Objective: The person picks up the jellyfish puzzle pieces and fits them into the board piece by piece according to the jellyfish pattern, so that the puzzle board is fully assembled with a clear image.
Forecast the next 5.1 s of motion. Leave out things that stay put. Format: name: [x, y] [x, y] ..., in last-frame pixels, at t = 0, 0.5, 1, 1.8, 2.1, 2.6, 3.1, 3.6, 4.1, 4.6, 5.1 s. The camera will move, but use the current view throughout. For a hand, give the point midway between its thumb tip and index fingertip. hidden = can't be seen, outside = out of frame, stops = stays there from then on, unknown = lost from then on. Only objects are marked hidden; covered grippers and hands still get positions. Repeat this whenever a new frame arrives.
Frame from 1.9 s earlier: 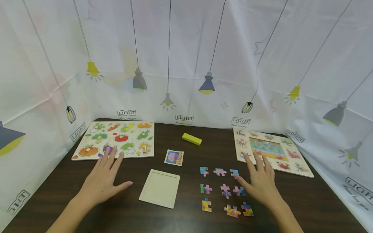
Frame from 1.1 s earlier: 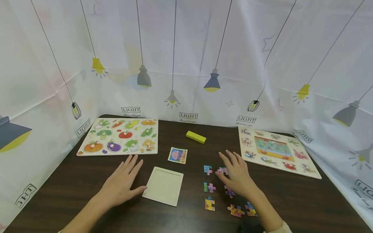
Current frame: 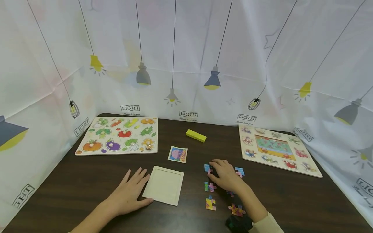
square wooden puzzle tray: [164, 186] [170, 187] [176, 188] stops
blue and pink corner jigsaw piece: [207, 168] [206, 170] [208, 171] [208, 168] [205, 167] [198, 164] [184, 168] [171, 170] [166, 176] stops
right hand: [214, 167] [215, 169] [216, 170] [216, 167] [213, 167] [208, 165] [195, 166] [182, 167] [176, 172] stops

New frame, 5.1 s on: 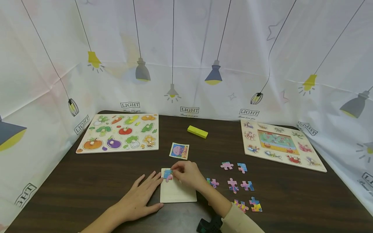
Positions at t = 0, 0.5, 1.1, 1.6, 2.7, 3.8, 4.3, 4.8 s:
right hand: [179, 170] [175, 174] [176, 175] [176, 174] [193, 165] [225, 159] [229, 163] [229, 162]

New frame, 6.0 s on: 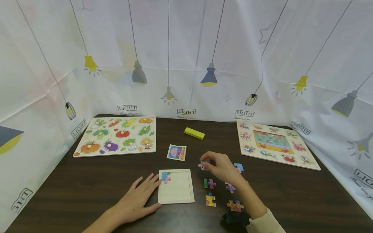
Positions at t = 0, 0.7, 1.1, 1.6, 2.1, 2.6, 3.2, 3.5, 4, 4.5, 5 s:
pink jigsaw piece with jellyfish eyes: [205, 166] [183, 168] [176, 172] [174, 174] stops
right hand: [207, 161] [189, 166] [182, 169] [181, 171] [181, 172] [181, 172] [181, 172] [180, 172] [195, 164] [219, 155] [241, 157]

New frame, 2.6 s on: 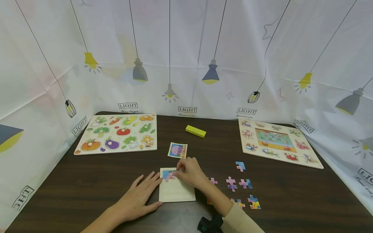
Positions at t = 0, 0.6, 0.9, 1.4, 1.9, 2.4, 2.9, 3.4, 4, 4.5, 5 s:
blue and pink corner jigsaw piece: [241, 166] [241, 166] [241, 166] [241, 166] [241, 166] [241, 166] [241, 166] [240, 165] [234, 163] [219, 161] [205, 162]
right hand: [182, 171] [182, 171] [181, 171] [196, 162] [220, 154] [243, 156] [246, 163] [245, 163] [241, 158] [227, 157] [213, 158]

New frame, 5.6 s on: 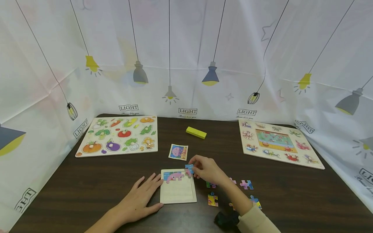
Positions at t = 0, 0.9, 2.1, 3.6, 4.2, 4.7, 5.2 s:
right hand: [197, 166] [195, 168] [190, 174] [207, 176] [217, 181] stops

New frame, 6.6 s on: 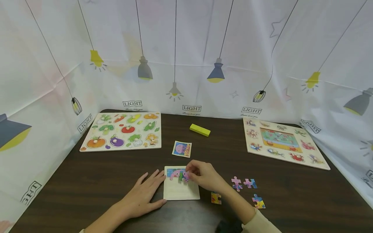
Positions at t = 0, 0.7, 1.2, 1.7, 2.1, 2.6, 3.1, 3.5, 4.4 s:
green and pink edge jigsaw piece: [184, 176] [172, 180] stops
right hand: [193, 172] [182, 175] [183, 175] [181, 177] [180, 177] [179, 175] [180, 176] [180, 176] [210, 173]

